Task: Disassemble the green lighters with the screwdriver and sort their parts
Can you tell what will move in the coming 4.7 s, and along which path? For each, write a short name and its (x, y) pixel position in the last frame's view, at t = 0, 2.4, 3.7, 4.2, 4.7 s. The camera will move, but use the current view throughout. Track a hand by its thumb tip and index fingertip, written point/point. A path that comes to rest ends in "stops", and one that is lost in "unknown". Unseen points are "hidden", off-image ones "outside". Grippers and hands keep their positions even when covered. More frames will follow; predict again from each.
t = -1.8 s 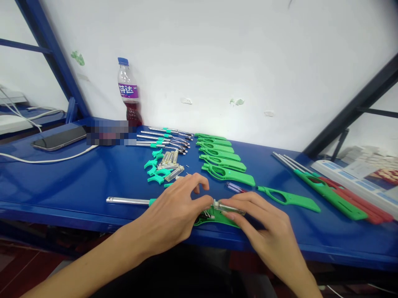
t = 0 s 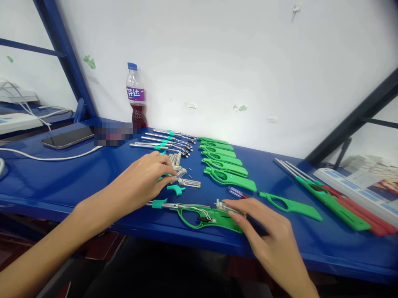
metal nozzle tube with teal collar and wires: (159, 204) (180, 198) (174, 146) (176, 149) (173, 149)
left hand: (176, 175)/(176, 180) (176, 199)/(181, 203) (176, 150)/(176, 146) (176, 156)/(177, 150) (174, 155)/(174, 149)
right hand: (234, 213)/(224, 207) (226, 217)/(219, 209) stops

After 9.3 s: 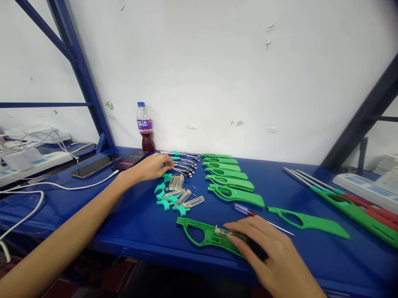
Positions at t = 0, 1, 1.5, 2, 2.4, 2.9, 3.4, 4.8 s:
green lighter casing half: (213, 235) (213, 235) (213, 235) (214, 236) (213, 235) (213, 236) (213, 236) (229, 245)
metal nozzle tube with teal collar and wires: (175, 167) (175, 166) (175, 165) (176, 165) (176, 165) (175, 164) hidden (167, 164)
right hand: (230, 237)/(222, 231) (230, 238)/(222, 231) (231, 238)/(223, 232) (230, 237)/(222, 232) (230, 237)/(222, 232) (231, 237)/(222, 231) (231, 236)/(223, 231) (236, 232)/(233, 224)

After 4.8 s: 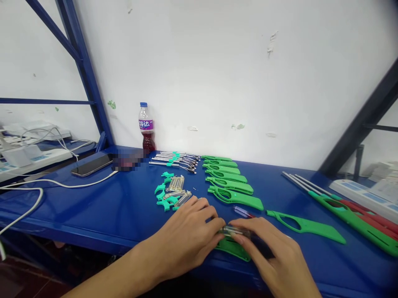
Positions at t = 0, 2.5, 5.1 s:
green lighter casing half: (229, 247) (240, 239) (251, 169)
green lighter cover half: (307, 226) (245, 233) (252, 167)
clear lighter fuel tank: (234, 232) hidden (162, 215)
green long-neck lighter: (347, 214) (347, 214) (317, 179)
left hand: (222, 232)/(222, 228) (195, 242)/(205, 220) (171, 204)/(176, 188)
right hand: (236, 235)/(233, 226) (267, 248)/(263, 235) (283, 163)/(288, 158)

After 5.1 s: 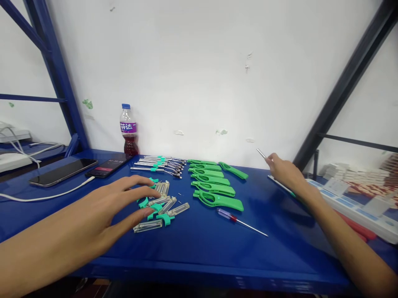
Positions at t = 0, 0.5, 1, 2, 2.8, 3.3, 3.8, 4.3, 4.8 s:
green long-neck lighter: (287, 180) (255, 257) (192, 251) (190, 244) (181, 246) stops
screwdriver with purple and red handle: (234, 219) (234, 219) (234, 219) (233, 220) (271, 225) (245, 218) (243, 220) stops
right hand: (261, 167)/(265, 162) outside/(184, 280) (214, 266)/(208, 237) (243, 226)/(232, 221) (276, 225)/(283, 200) (250, 214)/(252, 194) (240, 216)/(244, 204) (251, 215)/(244, 200) (250, 221)/(250, 203)

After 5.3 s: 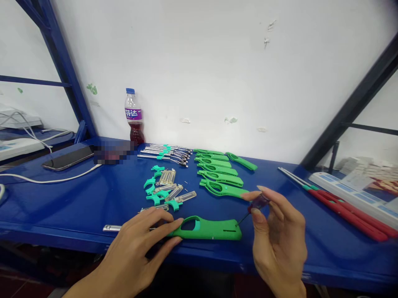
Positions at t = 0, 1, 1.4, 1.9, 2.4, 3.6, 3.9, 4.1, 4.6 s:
screwdriver with purple and red handle: (252, 209) (254, 203) (197, 203) (187, 199) (188, 198) (258, 205) stops
right hand: (252, 213)/(258, 192) (252, 207)/(268, 179) (225, 210)/(223, 198) (207, 220)/(199, 220) (205, 203)/(191, 205) (251, 216)/(288, 179) (249, 217)/(275, 179) (252, 215)/(271, 184) (262, 212)/(277, 186)

